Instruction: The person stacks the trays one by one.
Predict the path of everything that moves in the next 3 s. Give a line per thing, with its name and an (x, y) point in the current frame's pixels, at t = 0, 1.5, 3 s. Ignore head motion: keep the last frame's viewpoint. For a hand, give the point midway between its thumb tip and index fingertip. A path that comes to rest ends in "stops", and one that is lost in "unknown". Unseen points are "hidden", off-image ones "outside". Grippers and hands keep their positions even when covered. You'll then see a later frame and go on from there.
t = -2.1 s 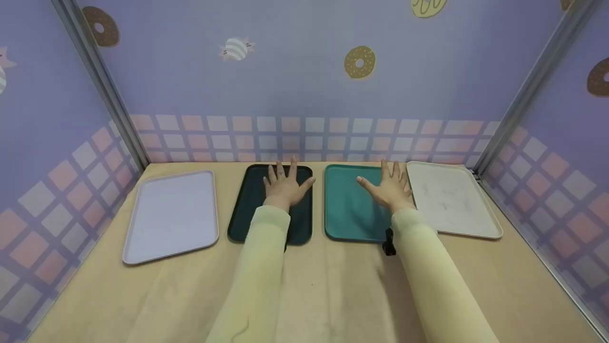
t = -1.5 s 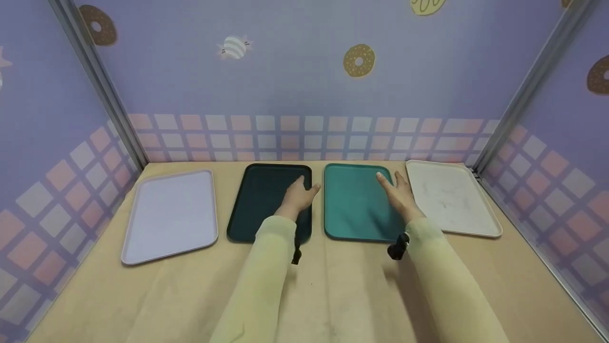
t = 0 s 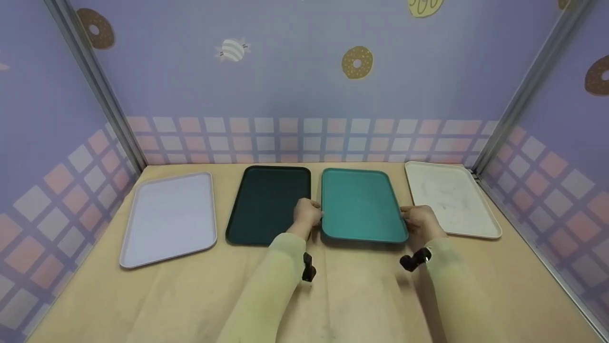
teal tray: (362, 204) (365, 235) (365, 236)
left hand: (317, 204) (322, 244) (321, 245)
right hand: (395, 211) (404, 238) (408, 237)

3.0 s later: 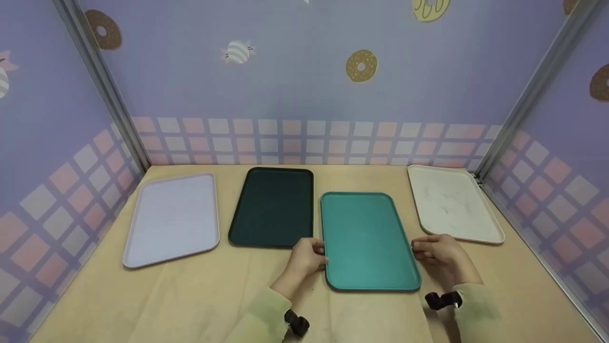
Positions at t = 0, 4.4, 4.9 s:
white tray: (453, 203) hidden (393, 213)
left hand: (323, 247) (322, 248) (328, 231)

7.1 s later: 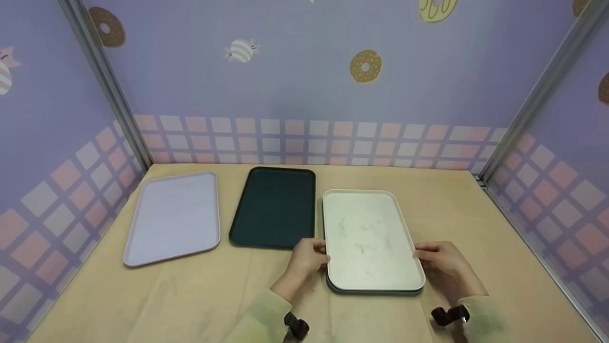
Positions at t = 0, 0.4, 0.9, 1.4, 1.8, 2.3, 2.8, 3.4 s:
left hand: (326, 251) (325, 249) (325, 249) (325, 248) (320, 245) (281, 218) (238, 207) unknown

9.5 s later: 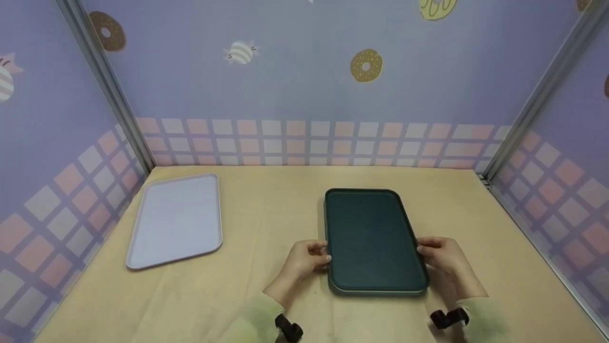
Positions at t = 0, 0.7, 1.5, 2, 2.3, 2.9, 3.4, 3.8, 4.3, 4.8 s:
left hand: (326, 248) (326, 247) (323, 247) (299, 229) (285, 219) (242, 208) (174, 209) (125, 227) (130, 242) unknown

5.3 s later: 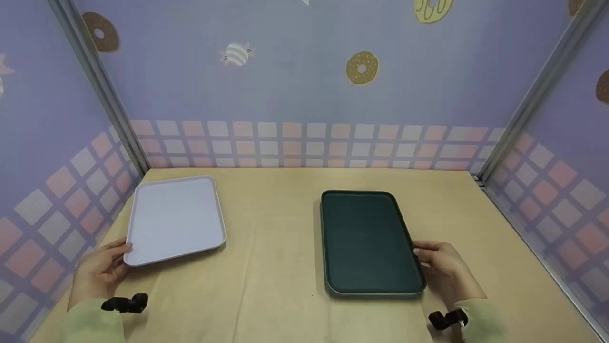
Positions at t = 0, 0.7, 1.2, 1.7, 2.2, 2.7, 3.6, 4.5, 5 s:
lavender tray: (176, 220) (202, 206) (236, 195) (263, 195) (284, 199) (312, 204) (352, 221) (371, 233) (371, 238)
left hand: (130, 236) (161, 225) (193, 214) (219, 213) (239, 216) (263, 220) (302, 235) (324, 248) (322, 250)
right hand: (409, 244) (409, 244) (408, 243) (407, 243) (413, 230) (390, 224) (393, 228) (410, 233) (408, 239)

